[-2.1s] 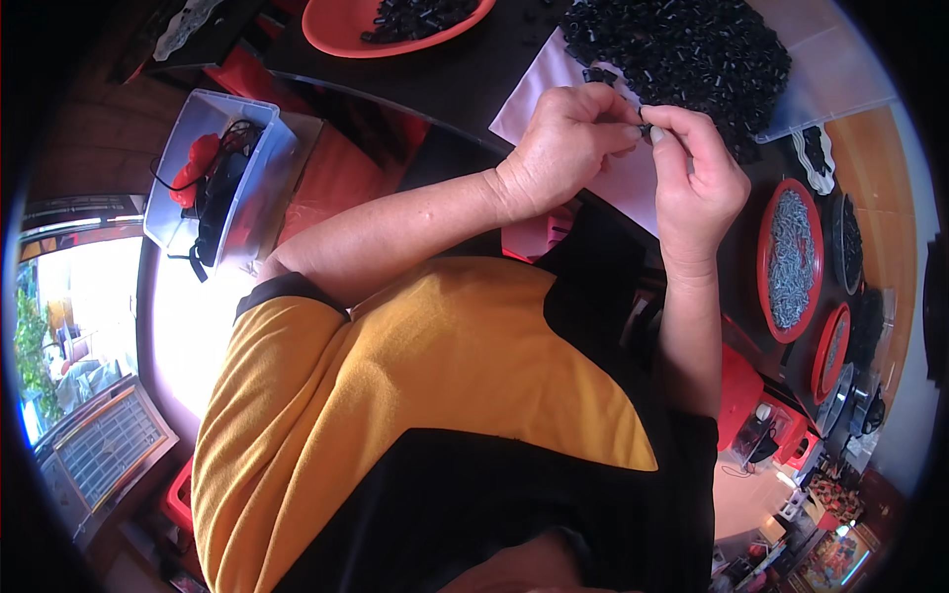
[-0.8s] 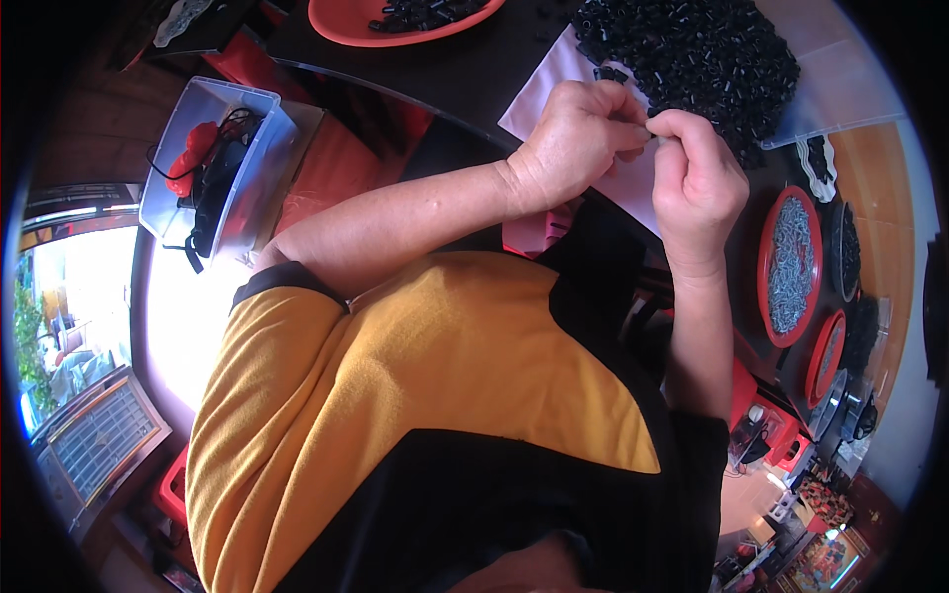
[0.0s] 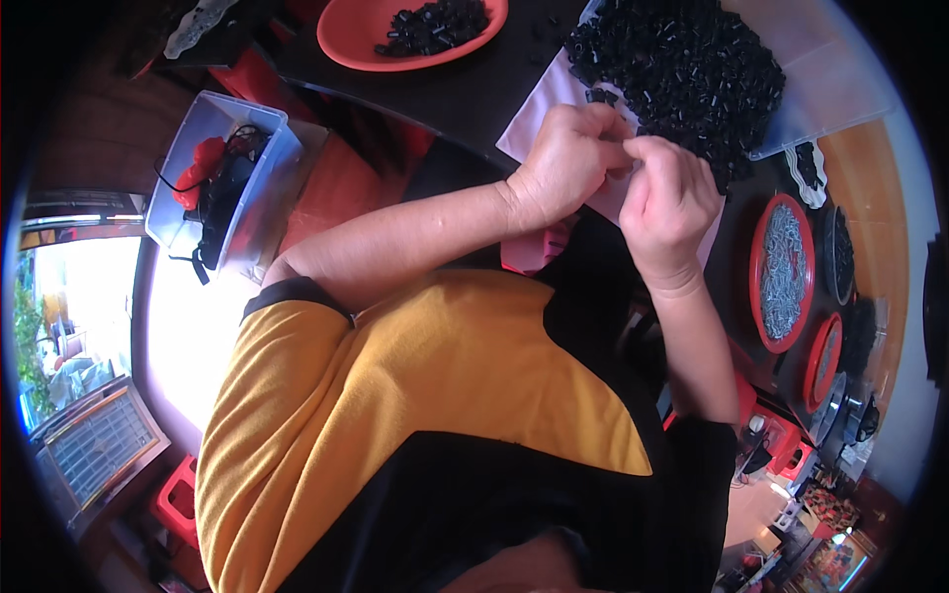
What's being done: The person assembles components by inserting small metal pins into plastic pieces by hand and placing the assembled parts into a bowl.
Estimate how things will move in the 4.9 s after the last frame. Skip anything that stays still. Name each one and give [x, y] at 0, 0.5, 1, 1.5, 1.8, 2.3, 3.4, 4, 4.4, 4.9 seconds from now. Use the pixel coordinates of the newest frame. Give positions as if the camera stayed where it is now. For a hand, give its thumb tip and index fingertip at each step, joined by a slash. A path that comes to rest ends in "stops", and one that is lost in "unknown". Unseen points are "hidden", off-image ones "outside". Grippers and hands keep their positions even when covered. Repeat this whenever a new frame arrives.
left hand: [624, 154]/[627, 149] [622, 157]/[630, 155] [454, 11]/[455, 2] [546, 37]/[560, 22] [560, 35]/[544, 25] [599, 41]/[572, 32] [672, 171]/[674, 159] [662, 172]/[668, 153] [673, 172]/[671, 162] [658, 162]/[649, 164]
right hand: [653, 157]/[634, 142] [633, 158]/[634, 139] [644, 171]/[649, 155] [655, 174]/[661, 165] [685, 172]/[694, 163] [673, 187]/[674, 178] [692, 165]/[691, 145] [682, 169]/[690, 149] [690, 168]/[703, 151] [670, 168]/[671, 153]

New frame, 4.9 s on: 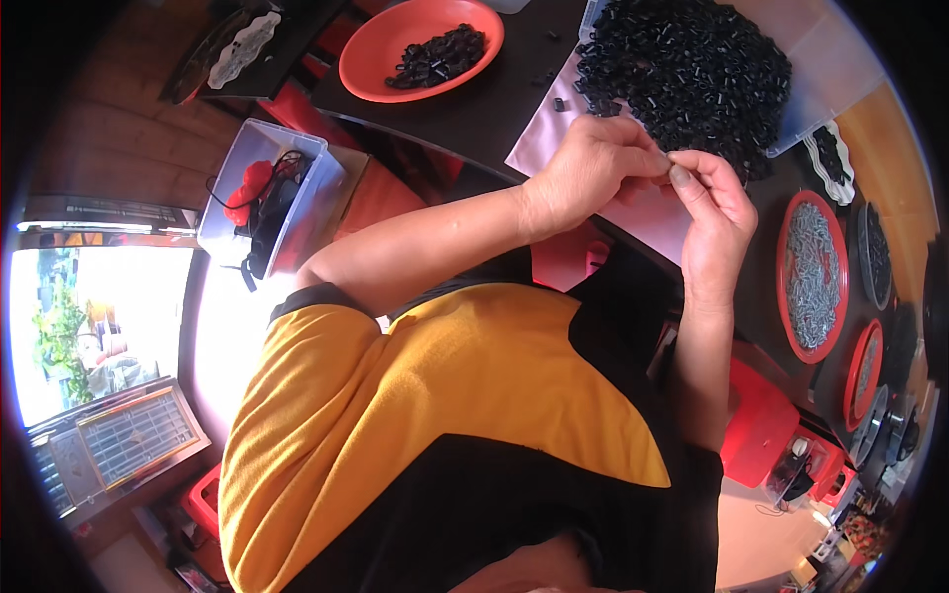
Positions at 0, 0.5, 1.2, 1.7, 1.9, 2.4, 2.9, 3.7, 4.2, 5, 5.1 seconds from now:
small black plastic piece: hidden hidden hidden [625, 162] [630, 159] [637, 162] [628, 165] [617, 137] [639, 155] stops
small metal pin: hidden hidden [643, 130] [647, 152] [637, 154] hidden hidden hidden hidden hidden hidden
left hand: [662, 165]/[655, 168] [544, 100]/[530, 89] [579, 135]/[588, 131] [612, 163]/[618, 151] [619, 164]/[623, 156] [632, 157]/[637, 162] [616, 167]/[620, 171] [608, 138]/[615, 146] [631, 155]/[634, 159] stops
right hand: [677, 170]/[676, 155] [642, 150]/[641, 138] [647, 139]/[652, 137] [653, 169]/[654, 158] [646, 164]/[643, 153] [643, 170]/[642, 153] [661, 120]/[653, 114] [653, 128]/[651, 125] [653, 148]/[650, 138] [656, 155]/[648, 135] [658, 157]/[648, 137]

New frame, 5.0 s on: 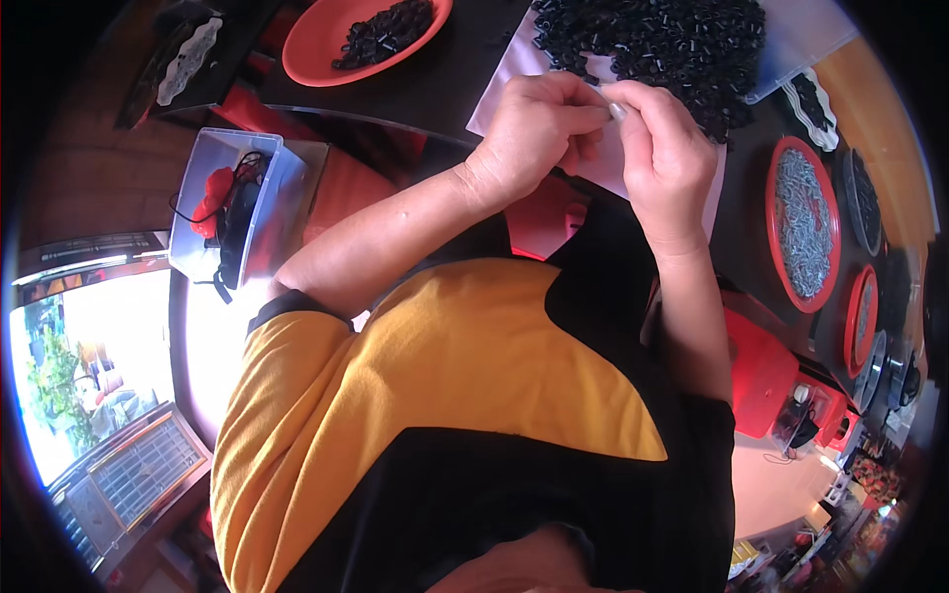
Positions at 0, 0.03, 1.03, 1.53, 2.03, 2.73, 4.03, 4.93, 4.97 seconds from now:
left hand: [603, 113]/[604, 120] [603, 113]/[604, 120] [606, 120]/[605, 124] [607, 117]/[604, 121] [609, 115]/[608, 121] [581, 109]/[588, 112] [622, 115]/[634, 111] [623, 130]/[627, 121] [623, 130]/[626, 121]
right hand: [631, 107]/[620, 87] [633, 110]/[620, 89] [637, 117]/[615, 101] [633, 111]/[611, 103] [626, 117]/[609, 107] [598, 115]/[601, 88] [690, 130]/[696, 121] stops

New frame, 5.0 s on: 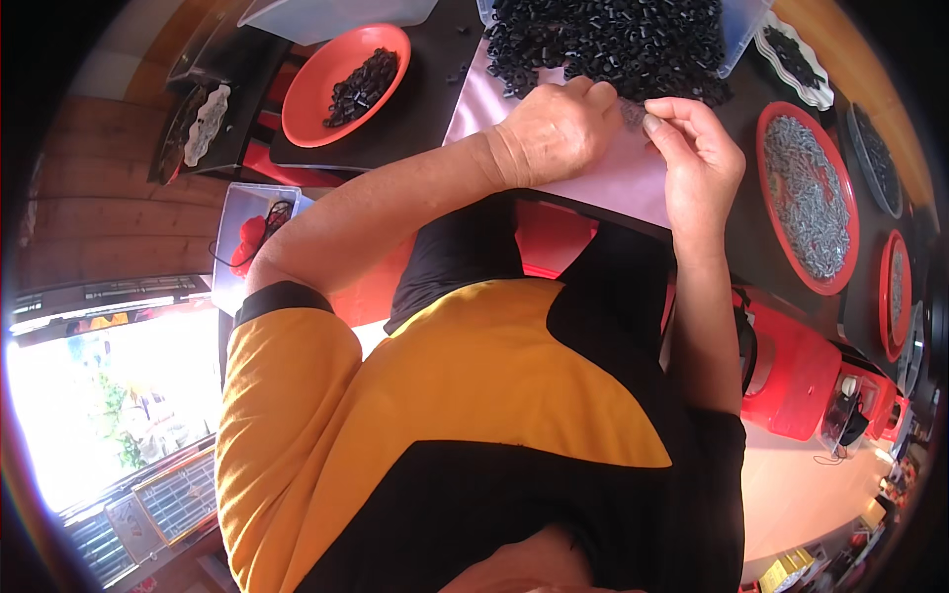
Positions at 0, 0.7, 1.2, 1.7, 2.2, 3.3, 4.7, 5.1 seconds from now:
small metal pin: [644, 110] [632, 100] [622, 92] [639, 104] [644, 103] [636, 105] [622, 107] hidden
left hand: [594, 135]/[594, 126] [611, 113]/[608, 113] [607, 85]/[611, 97] [588, 105]/[600, 98] [590, 105]/[598, 98] [588, 112]/[582, 101] [611, 119]/[613, 122] [604, 115]/[611, 124]
right hand: [650, 119]/[651, 106] [646, 124]/[648, 111] [630, 101]/[634, 89] [644, 109]/[646, 100] [650, 106]/[653, 99] [639, 112]/[641, 103] [634, 113]/[627, 104] [620, 120]/[614, 106]

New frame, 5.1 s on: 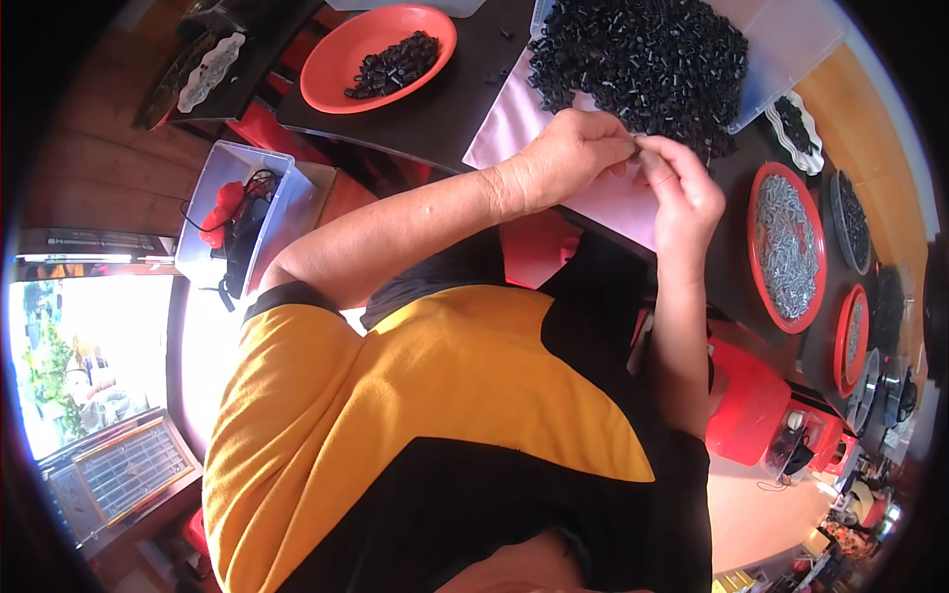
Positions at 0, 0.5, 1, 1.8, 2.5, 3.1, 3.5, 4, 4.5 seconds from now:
small black plastic piece: [636, 150] [614, 143] [592, 136] [578, 68] [602, 129] [605, 139] stops
left hand: [630, 147]/[631, 156] [606, 152]/[608, 153] [587, 143]/[589, 146] [562, 65]/[580, 74] [592, 130]/[599, 130] [597, 144]/[598, 145] stops
right hand: [643, 155]/[641, 141] [629, 147]/[632, 136] [601, 101]/[604, 95] [548, 151]/[549, 145] [624, 129]/[619, 114] [619, 134]/[610, 128] [613, 137]/[607, 129] [621, 141]/[609, 126] [623, 141]/[609, 127]

